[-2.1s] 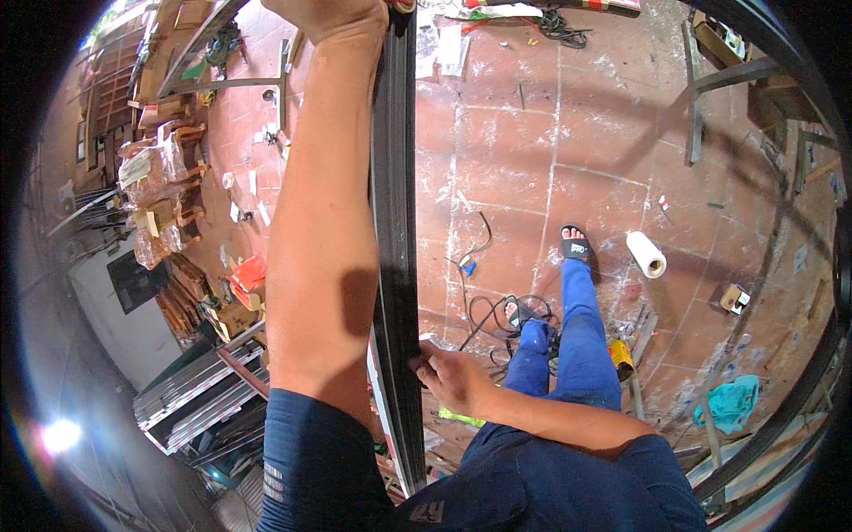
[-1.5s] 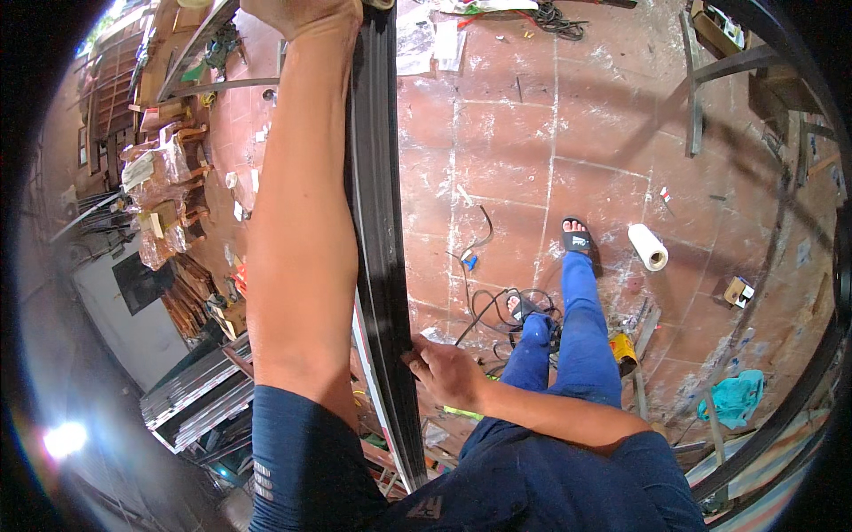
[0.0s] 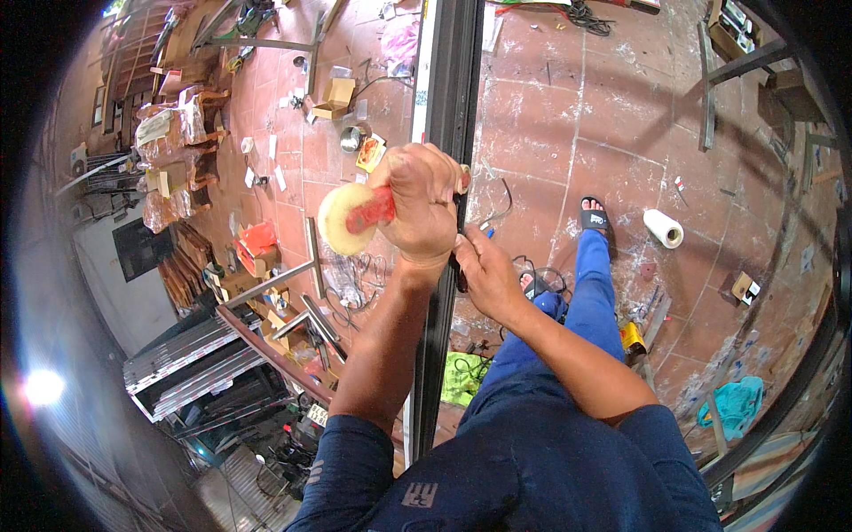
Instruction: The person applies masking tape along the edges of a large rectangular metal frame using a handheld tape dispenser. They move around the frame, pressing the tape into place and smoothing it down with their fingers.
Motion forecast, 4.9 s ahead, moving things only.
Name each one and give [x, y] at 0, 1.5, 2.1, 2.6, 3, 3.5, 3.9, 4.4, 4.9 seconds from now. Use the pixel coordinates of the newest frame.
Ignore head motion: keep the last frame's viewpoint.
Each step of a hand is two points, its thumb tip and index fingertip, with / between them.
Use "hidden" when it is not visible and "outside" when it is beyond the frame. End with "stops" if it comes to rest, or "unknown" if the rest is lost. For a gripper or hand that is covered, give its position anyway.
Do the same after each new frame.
red-handled roller tool with yellow wheel: [382, 205] [541, 283] [493, 462] [420, 478] [449, 446] [429, 440] [422, 441] [436, 441] [438, 441]
black rubber seal strip: [462, 266] [519, 265] [486, 377] [472, 407] [485, 372] [454, 372] [445, 388] stops
left hand: [381, 166]/[423, 193] [546, 282]/[543, 279] [507, 456]/[500, 449] [436, 479]/[431, 474] [464, 450]/[458, 445] [442, 436]/[434, 432] [432, 434]/[433, 434] [441, 436]/[437, 436] [435, 438]/[435, 438]
right hand: [456, 240]/[452, 235] [481, 236]/[485, 242] [490, 214]/[493, 215] [496, 198]/[499, 205] [489, 194]/[491, 209] [477, 255]/[483, 261] [458, 332]/[470, 335] [460, 333]/[467, 338] [459, 335]/[463, 339]

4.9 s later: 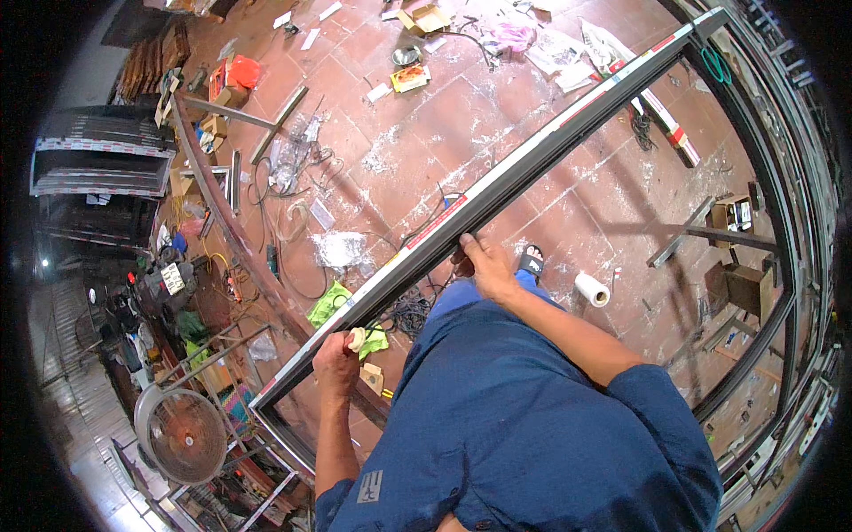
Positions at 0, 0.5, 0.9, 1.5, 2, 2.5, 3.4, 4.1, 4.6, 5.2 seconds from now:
red-handled roller tool with yellow wheel: [353, 342] [317, 298] [429, 208] [457, 186] [452, 191] [451, 202] [512, 176] [508, 156] [503, 171] [506, 165]
black rubber seal strip: [415, 282] [460, 251] [455, 250] [491, 210] [493, 215] [489, 216] [492, 197] [491, 195] [486, 199] [488, 214]
left hand: [353, 336]/[351, 338] [342, 302]/[343, 289] [451, 204]/[445, 215] [468, 169]/[455, 189] [461, 175]/[451, 195] [461, 189]/[457, 201] [536, 171]/[521, 186] [531, 138]/[516, 167] [523, 153]/[513, 179] [523, 147]/[512, 173]
right hand: [463, 236]/[454, 245] [474, 226]/[466, 238] [467, 232]/[457, 233] [511, 189]/[499, 196] [506, 206]/[498, 210] [499, 192]/[496, 210] [496, 196]/[487, 204] [495, 196]/[487, 211] [495, 196]/[488, 210] [523, 185]/[503, 184]

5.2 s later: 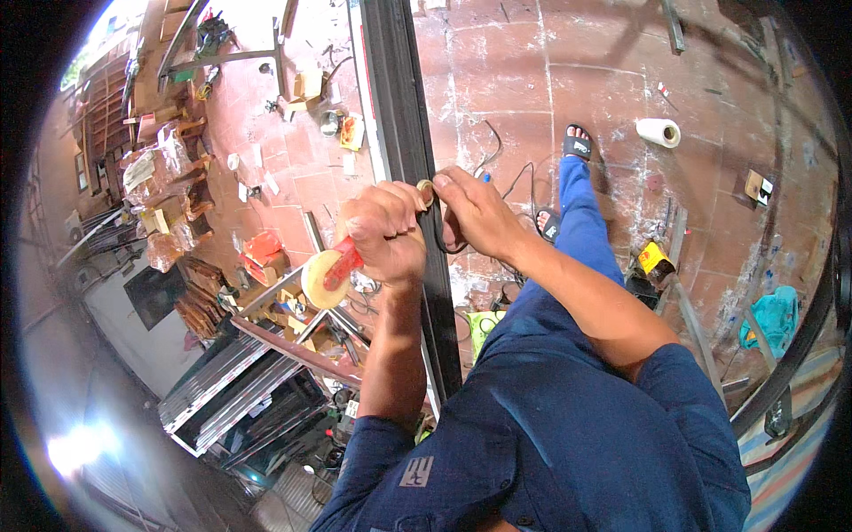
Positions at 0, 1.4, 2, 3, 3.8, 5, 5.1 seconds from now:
red-handled roller tool with yellow wheel: [357, 249] [317, 139] [320, 102] [355, 249] [355, 253] [354, 245] [347, 231]
black rubber seal strip: [445, 239] [431, 185] [428, 176] [435, 221] [441, 228] [442, 240] [442, 239]
left hand: [340, 228]/[384, 228] [294, 116]/[355, 130] [293, 64]/[354, 86] [326, 238]/[384, 231] [342, 219]/[386, 228] [342, 212]/[384, 237] [343, 191]/[381, 221]
right hand: [439, 184]/[434, 193] [427, 182]/[443, 196] [427, 175]/[442, 187] [436, 217]/[452, 235] [438, 219]/[456, 238] [443, 238]/[461, 244] [441, 239]/[460, 245]

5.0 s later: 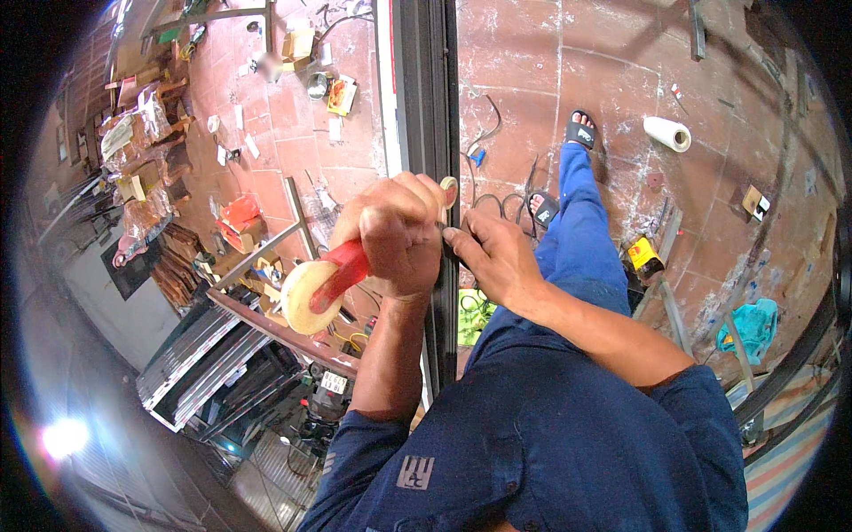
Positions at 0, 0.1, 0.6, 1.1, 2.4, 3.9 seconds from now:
red-handled roller tool with yellow wheel: [359, 258] [352, 241] [339, 190] [335, 132] outside [533, 239]
black rubber seal strip: [449, 237] [449, 235] [455, 249] [458, 220] [440, 14] [505, 168]
left hand: [346, 218]/[394, 245] [350, 191]/[393, 226] [340, 138]/[387, 174] [331, 70]/[384, 112] unknown
right hand: [451, 236]/[470, 241] [450, 236]/[468, 242] [451, 238]/[466, 251] [451, 166]/[466, 186] [438, 7]/[455, 32] [484, 114]/[487, 133]

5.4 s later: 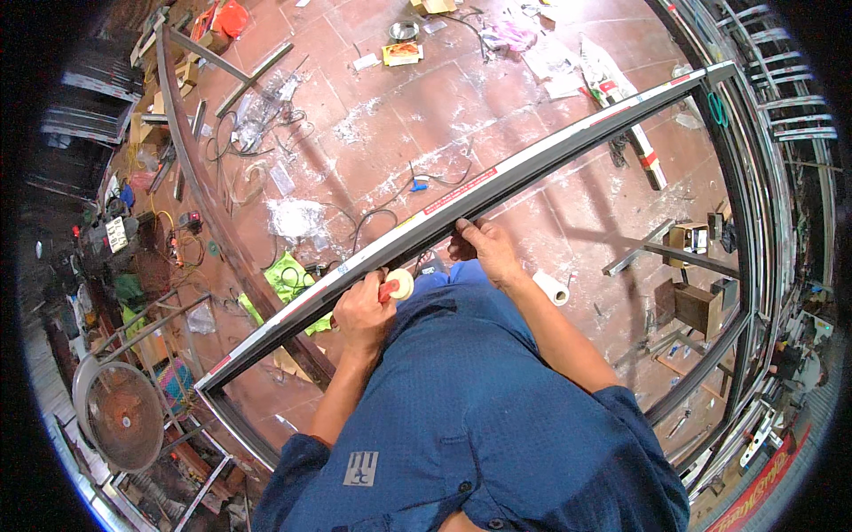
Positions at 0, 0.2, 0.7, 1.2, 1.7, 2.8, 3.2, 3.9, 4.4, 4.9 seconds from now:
red-handled roller tool with yellow wheel: [389, 289] [381, 292] [360, 263] [456, 215] [459, 227] [497, 186] [496, 171] [487, 199] [491, 186] [517, 172]
black rubber seal strip: [429, 249] [419, 253] [424, 246] [417, 245] [418, 250] [421, 233] [419, 230] [418, 235] [415, 235] [418, 228]
left hand: [385, 285]/[381, 282] [380, 288]/[374, 280] [390, 267]/[390, 264] [482, 220]/[462, 225] [491, 245]/[462, 239] [522, 192]/[497, 204] [513, 173]/[492, 195] [506, 202]/[488, 216] [514, 196]/[490, 205] [536, 172]/[517, 190]
right hand: [459, 222]/[453, 231] [448, 230]/[440, 241] [441, 227]/[432, 239] [436, 225]/[429, 238] [433, 229]/[423, 235] [428, 225]/[422, 235] stops

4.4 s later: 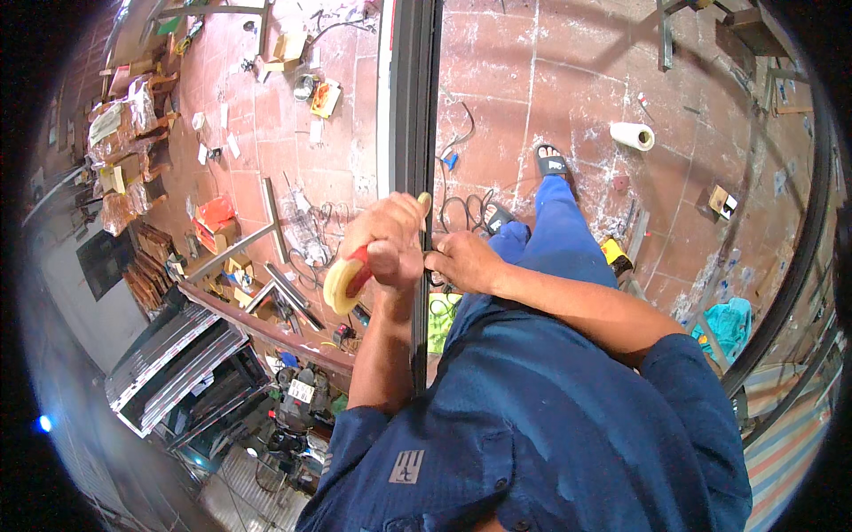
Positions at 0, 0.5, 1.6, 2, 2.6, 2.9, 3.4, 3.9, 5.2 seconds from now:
red-handled roller tool with yellow wheel: [365, 261] [349, 247] [349, 211] [357, 209] [365, 249] [365, 236] [362, 262] [359, 258] [370, 297]
left hand: [374, 263]/[402, 247] [344, 248]/[392, 226] [335, 206]/[387, 198] [351, 201]/[395, 194] [353, 253]/[401, 236] [352, 242]/[399, 228] [354, 250]/[397, 243] [356, 266]/[394, 252] [375, 314]/[401, 288]

